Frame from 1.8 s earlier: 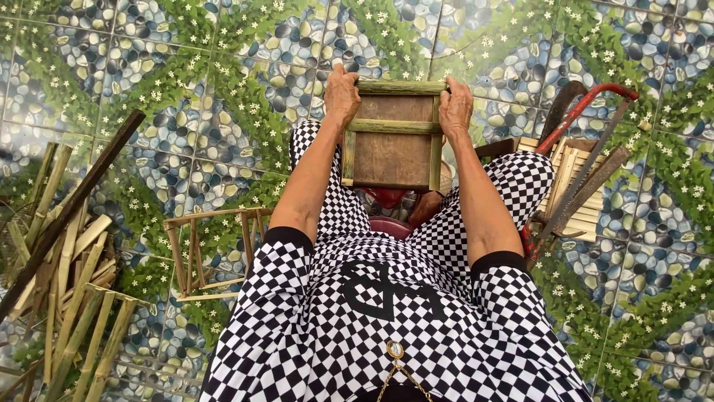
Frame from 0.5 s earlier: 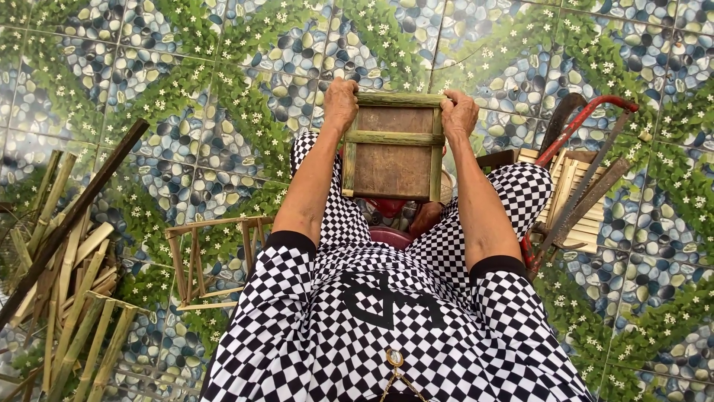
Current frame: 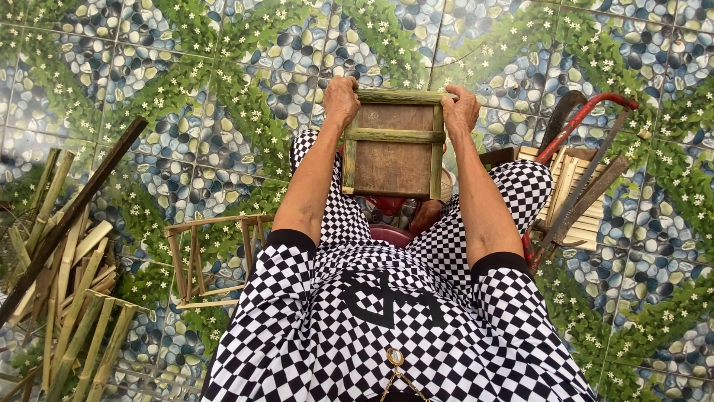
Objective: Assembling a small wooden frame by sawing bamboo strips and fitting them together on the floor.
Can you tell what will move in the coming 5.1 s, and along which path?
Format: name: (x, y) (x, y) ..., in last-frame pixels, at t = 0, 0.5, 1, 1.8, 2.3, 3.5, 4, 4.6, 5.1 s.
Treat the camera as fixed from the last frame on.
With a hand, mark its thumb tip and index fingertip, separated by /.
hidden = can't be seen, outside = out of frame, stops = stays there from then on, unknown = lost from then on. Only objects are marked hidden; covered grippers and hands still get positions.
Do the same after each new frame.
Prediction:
left hand: (355, 95)/(357, 89) (355, 94)/(357, 88) (353, 95)/(357, 89) (354, 116)/(353, 108) (359, 130)/(354, 120) (356, 129)/(349, 126) (356, 129)/(348, 125) (406, 150)/(405, 121) (405, 148)/(404, 120)
right hand: (444, 98)/(448, 87) (445, 97)/(449, 91) (444, 98)/(446, 91) (449, 124)/(450, 123) (441, 132)/(448, 129) (441, 129)/(449, 125) (442, 128)/(449, 124) (441, 128)/(448, 124) (432, 136)/(443, 129)

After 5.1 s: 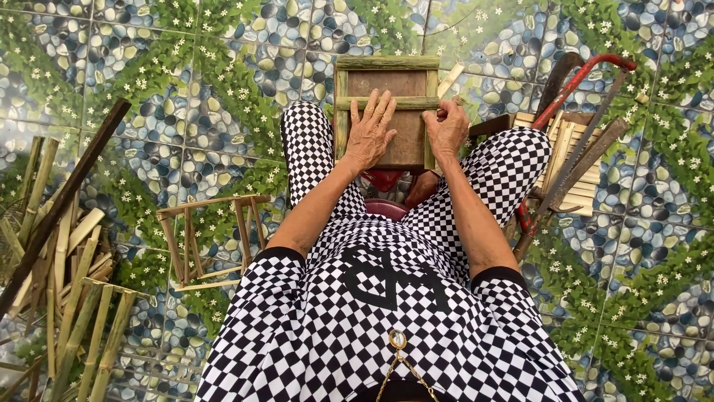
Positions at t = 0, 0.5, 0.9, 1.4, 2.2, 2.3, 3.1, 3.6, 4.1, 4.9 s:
right hand: (425, 114)/(437, 106) (423, 115)/(438, 110) (423, 114)/(437, 112) (423, 114)/(437, 110) (449, 93)/(449, 82) (449, 81)/(447, 71) (444, 76)/(440, 64) (449, 89)/(453, 80) (443, 117)/(445, 106) (441, 119)/(442, 106)

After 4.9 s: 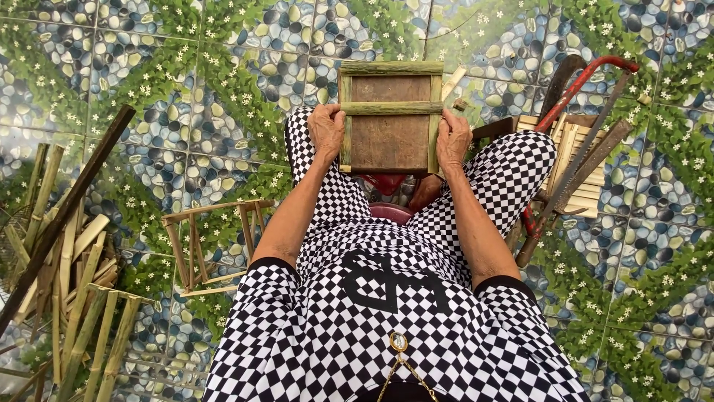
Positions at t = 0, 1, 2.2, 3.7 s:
right hand: (442, 119)/(443, 107) (443, 120)/(444, 105) (429, 121)/(444, 107) (427, 122)/(445, 107)

